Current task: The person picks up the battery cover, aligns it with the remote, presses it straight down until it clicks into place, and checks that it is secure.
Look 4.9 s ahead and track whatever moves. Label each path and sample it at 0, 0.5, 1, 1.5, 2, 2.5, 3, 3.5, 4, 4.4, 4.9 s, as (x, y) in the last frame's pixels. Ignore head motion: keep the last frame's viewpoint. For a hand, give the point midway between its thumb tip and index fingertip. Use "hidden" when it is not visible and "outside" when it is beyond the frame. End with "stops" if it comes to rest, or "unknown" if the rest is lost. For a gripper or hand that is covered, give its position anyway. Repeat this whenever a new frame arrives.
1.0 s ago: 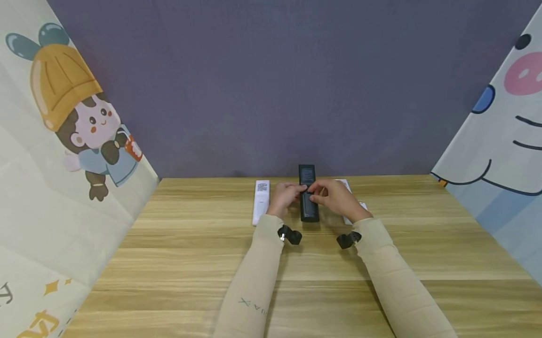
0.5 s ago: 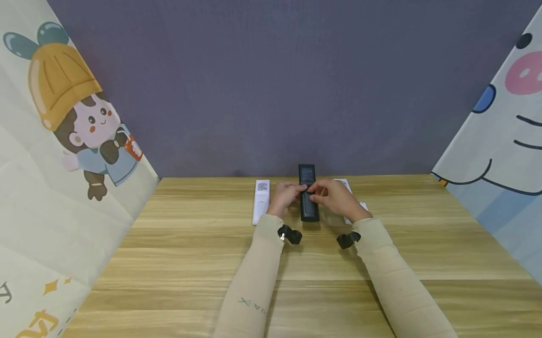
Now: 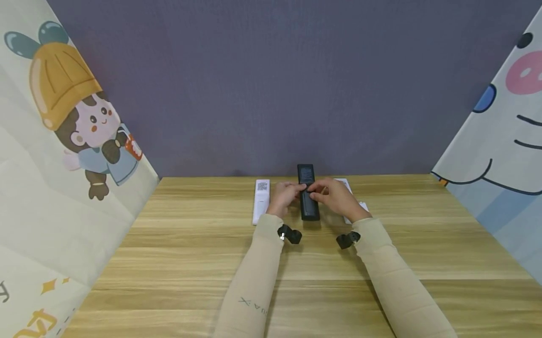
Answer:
black remote control: (308, 192) (306, 198) (308, 195) (307, 195) (308, 196) (308, 196) (307, 197) (306, 200) (305, 202) stops
left hand: (308, 185) (307, 189) (306, 188) (307, 189) (307, 190) (306, 190) (305, 191) (305, 195) (304, 198) stops
right hand: (312, 194) (314, 196) (315, 196) (316, 196) (316, 197) (316, 197) (315, 197) (314, 198) (312, 202) stops

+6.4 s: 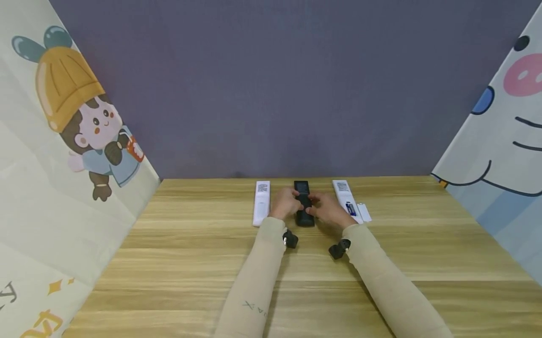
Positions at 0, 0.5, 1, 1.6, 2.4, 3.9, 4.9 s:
white battery cover: (364, 212) (364, 212) (364, 212) (364, 212) (364, 212) (366, 206) (371, 201)
left hand: (304, 201) (304, 197) (304, 197) (316, 186) (345, 192) (348, 191) (352, 196)
right hand: (310, 203) (312, 201) (319, 201) (347, 189) (366, 193) (369, 204) (374, 197)

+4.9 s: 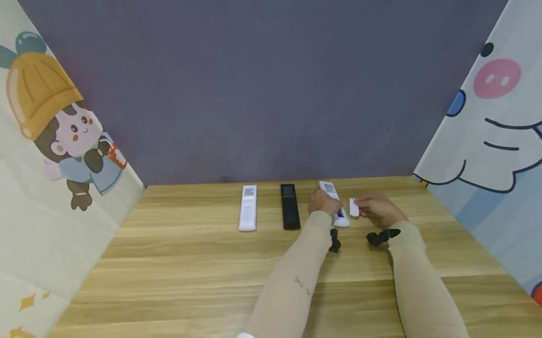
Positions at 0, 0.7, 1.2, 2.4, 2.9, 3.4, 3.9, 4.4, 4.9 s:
white battery cover: (354, 207) (357, 205) (356, 205) (356, 205) (356, 204) (355, 198) (350, 194) (346, 197) (342, 201)
right hand: (359, 204) (361, 202) (360, 202) (361, 202) (360, 201) (361, 194) (358, 189) (354, 191) (351, 195)

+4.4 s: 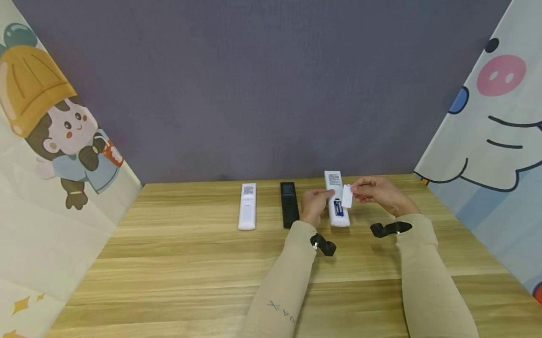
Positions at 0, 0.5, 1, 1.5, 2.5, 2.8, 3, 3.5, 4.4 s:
white battery cover: (347, 196) (344, 200) (341, 205) (340, 205) (339, 208) stops
right hand: (355, 190) (352, 194) (349, 197) (348, 199) stops

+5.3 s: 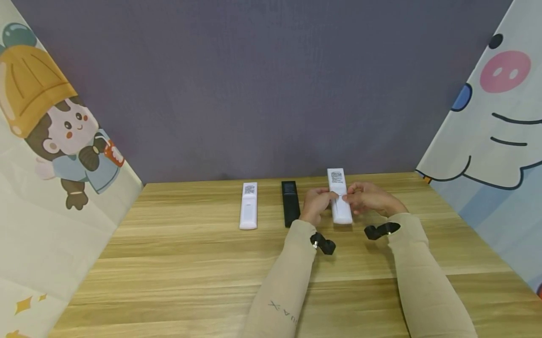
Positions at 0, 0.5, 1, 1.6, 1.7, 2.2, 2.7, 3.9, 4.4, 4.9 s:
left hand: (340, 193) (341, 194) (340, 194) (339, 194) (338, 194) (336, 198) (335, 201) (335, 205) stops

